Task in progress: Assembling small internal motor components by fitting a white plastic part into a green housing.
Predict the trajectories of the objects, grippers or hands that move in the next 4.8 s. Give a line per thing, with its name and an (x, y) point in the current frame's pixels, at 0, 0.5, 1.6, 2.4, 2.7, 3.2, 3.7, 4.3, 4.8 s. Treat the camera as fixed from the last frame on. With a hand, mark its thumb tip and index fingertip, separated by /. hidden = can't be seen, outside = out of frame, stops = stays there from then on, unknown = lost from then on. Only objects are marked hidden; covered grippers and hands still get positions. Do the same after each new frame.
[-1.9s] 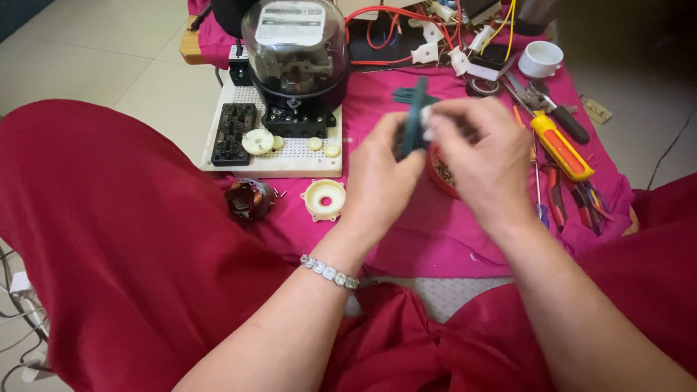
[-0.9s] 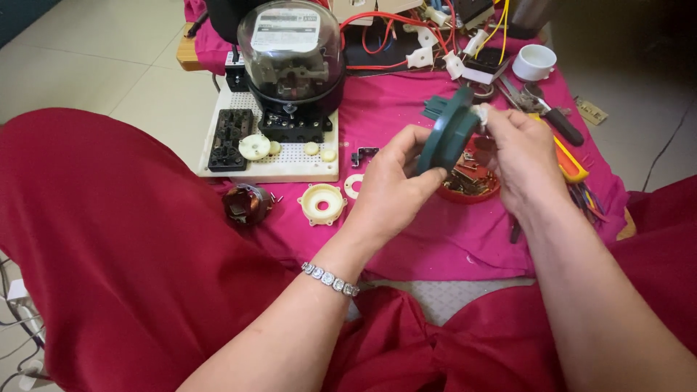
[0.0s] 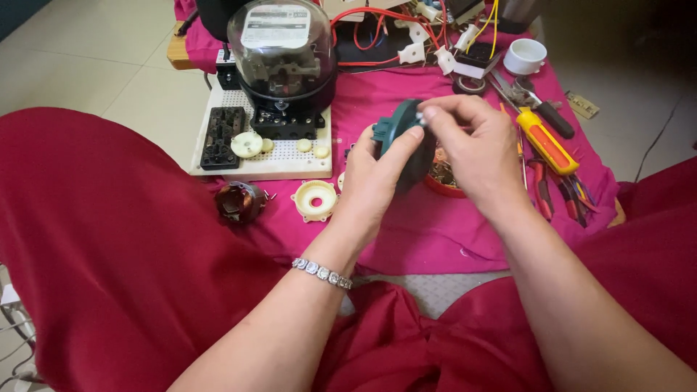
round dark green plastic housing: (406, 144) (407, 136) (360, 126) (395, 135) (364, 125) (388, 125) (401, 141) (386, 136) (372, 130)
small crumpled white wad: (420, 118) (430, 113) (388, 139) (405, 111) (386, 118) (422, 120) (411, 111) (392, 126) (398, 129)
left hand: (417, 129)/(405, 133) (423, 131)/(408, 139) (313, 102)/(342, 112) (395, 116)/(400, 124) (372, 102)/(368, 111) (386, 98)/(382, 105) (397, 109)/(395, 118) (377, 104)/(380, 117) (344, 98)/(356, 108)
right hand: (431, 118)/(424, 109) (440, 115)/(437, 112) (389, 149)/(390, 139) (409, 129)/(408, 113) (389, 142)/(384, 123) (426, 130)/(423, 119) (418, 121)/(413, 105) (399, 133)/(393, 116) (405, 139)/(400, 129)

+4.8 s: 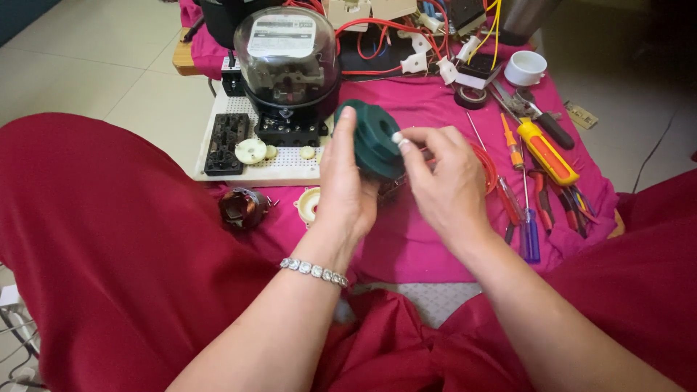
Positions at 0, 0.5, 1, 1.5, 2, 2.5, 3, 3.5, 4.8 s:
round dark green plastic housing: (372, 138) (392, 142) (403, 157) (385, 142) (386, 147) (364, 138) (420, 151) (360, 126) (369, 135)
small crumpled white wad: (399, 138) (415, 126) (410, 123) (414, 123) (421, 130) (374, 159) (443, 114) (386, 155) (386, 140)
left hand: (346, 107)/(357, 117) (372, 107)/(377, 122) (393, 115)/(401, 124) (344, 109)/(368, 117) (338, 107)/(368, 118) (323, 111)/(347, 113) (411, 119)/(421, 137) (317, 103)/(343, 108) (334, 104)/(353, 116)
right hand: (405, 148)/(400, 138) (421, 137)/(415, 123) (417, 130)/(408, 112) (424, 135)/(415, 121) (421, 147)/(415, 134) (382, 168)/(383, 160) (449, 121)/(445, 111) (386, 163)/(388, 157) (393, 150)/(386, 138)

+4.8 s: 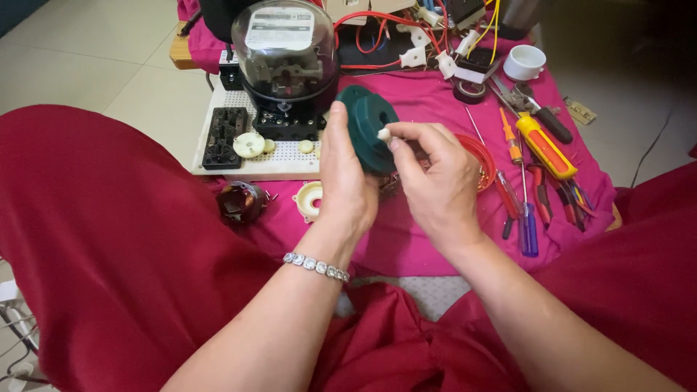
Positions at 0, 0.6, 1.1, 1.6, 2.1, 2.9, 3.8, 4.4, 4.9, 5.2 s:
round dark green plastic housing: (368, 128) (378, 129) (405, 140) (377, 128) (417, 143) (396, 131) (435, 163) (372, 129) (397, 134) (426, 169)
small crumpled white wad: (384, 134) (401, 130) (430, 111) (385, 132) (439, 101) hidden (451, 118) (406, 141) (432, 113) (426, 126)
left hand: (332, 97)/(352, 110) (345, 96)/(361, 118) (388, 106)/(399, 122) (342, 98)/(361, 113) (391, 106)/(405, 123) (406, 113)/(396, 122) (423, 131)/(437, 154) (331, 106)/(351, 105) (354, 99)/(372, 107) (418, 108)/(421, 150)
right hand: (392, 144)/(385, 131) (406, 145)/(402, 129) (432, 121)/(428, 102) (393, 142)/(386, 124) (447, 111)/(441, 105) (418, 124)/(412, 112) (452, 116)/(453, 105) (413, 142)/(412, 130) (440, 122)/(439, 113) (439, 131)/(436, 120)

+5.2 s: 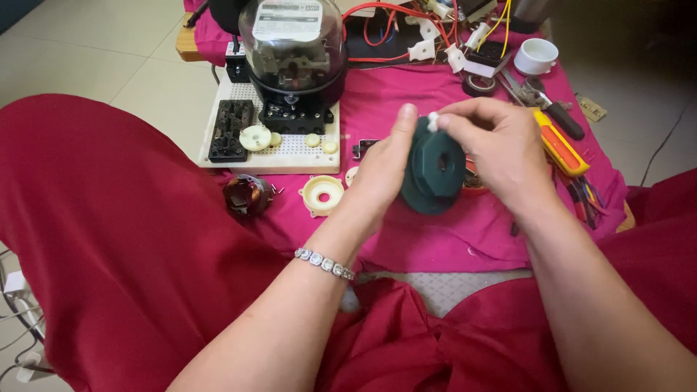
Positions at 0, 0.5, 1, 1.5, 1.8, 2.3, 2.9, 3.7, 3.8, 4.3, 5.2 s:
round dark green plastic housing: (432, 163) (418, 158) (417, 158) (396, 144) (398, 147) (385, 144) (396, 153) (399, 143) (386, 133) (375, 130) (395, 145)
small crumpled white wad: (432, 121) (422, 118) (432, 117) (414, 120) (414, 118) (387, 134) (399, 126) (432, 118) (426, 129) (394, 129) (393, 122)
left hand: (426, 100)/(427, 144) (384, 96)/(397, 140) (378, 101)/(411, 140) (352, 97)/(392, 127) (341, 87)/(383, 117) (326, 83)/(361, 113) (349, 92)/(381, 127) (379, 105)/(383, 122) (355, 97)/(366, 116) (352, 98)/(379, 114) (370, 97)/(397, 123)
right hand: (445, 126)/(442, 114) (434, 121)/(428, 111) (441, 124)/(436, 110) (421, 128)/(420, 114) (421, 123)/(422, 114) (392, 139)/(393, 131) (405, 132)/(405, 122) (439, 124)/(432, 119) (430, 130)/(426, 124) (393, 146)/(397, 129) (397, 133)/(402, 123)

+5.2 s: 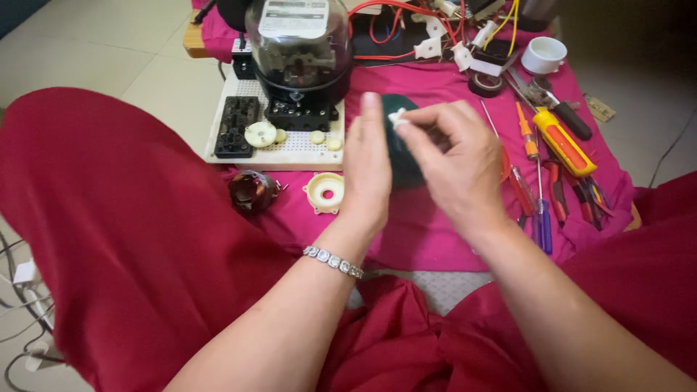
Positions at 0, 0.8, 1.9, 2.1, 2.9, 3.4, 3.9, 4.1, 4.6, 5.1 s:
round dark green plastic housing: (399, 140) (399, 134) (403, 125) (406, 127) (412, 140) (405, 133) (409, 138) (403, 134) (404, 135) (412, 138)
small crumpled white wad: (397, 118) hidden (421, 107) (416, 115) (401, 131) (399, 155) (394, 142) (387, 139) (390, 133) (416, 132)
left hand: (374, 93)/(401, 119) (349, 101)/(359, 116) (359, 77)/(408, 93) (368, 87)/(408, 96) (379, 93)/(421, 106) (367, 95)/(406, 106) (369, 90)/(420, 103) (359, 92)/(416, 108) (357, 84)/(419, 103) (371, 98)/(419, 111)
right hand: (401, 129)/(406, 119) (444, 102)/(441, 109) (426, 113)/(430, 108) (421, 120)/(425, 112) (416, 129)/(415, 130) (417, 161)/(404, 166) (422, 138)/(420, 122) (410, 160)/(397, 150) (422, 146)/(408, 127) (434, 141)/(416, 127)

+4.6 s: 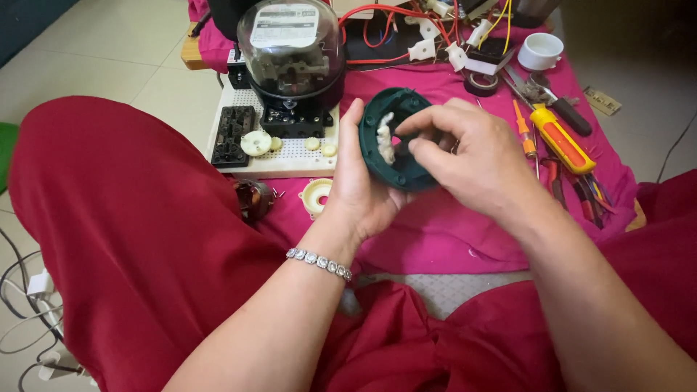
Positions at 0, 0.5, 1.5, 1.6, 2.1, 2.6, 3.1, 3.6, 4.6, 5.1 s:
round dark green plastic housing: (400, 139) (407, 143) (402, 142) (400, 142) (407, 143) (406, 141) (402, 140) (412, 148) (418, 145) (407, 141)
small crumpled white wad: (386, 138) (411, 136) (390, 143) (387, 147) (409, 135) (393, 152) (395, 150) (400, 144) (414, 162) (402, 170)
left hand: (351, 91)/(414, 107) (365, 105)/(414, 116) (366, 107)/(412, 115) (363, 105)/(408, 117) (370, 109)/(411, 117) (370, 104)/(416, 119) (363, 104)/(415, 109) (379, 107)/(429, 119) (406, 114)/(424, 95) (386, 108)/(404, 94)
right hand: (418, 151)/(403, 132) (430, 145)/(412, 132) (408, 147)/(402, 142) (406, 156)/(391, 140) (420, 146)/(419, 137) (404, 162)/(408, 159) (411, 145)/(408, 136) (407, 151)/(408, 131) (427, 143)/(431, 150) (410, 168)/(406, 163)

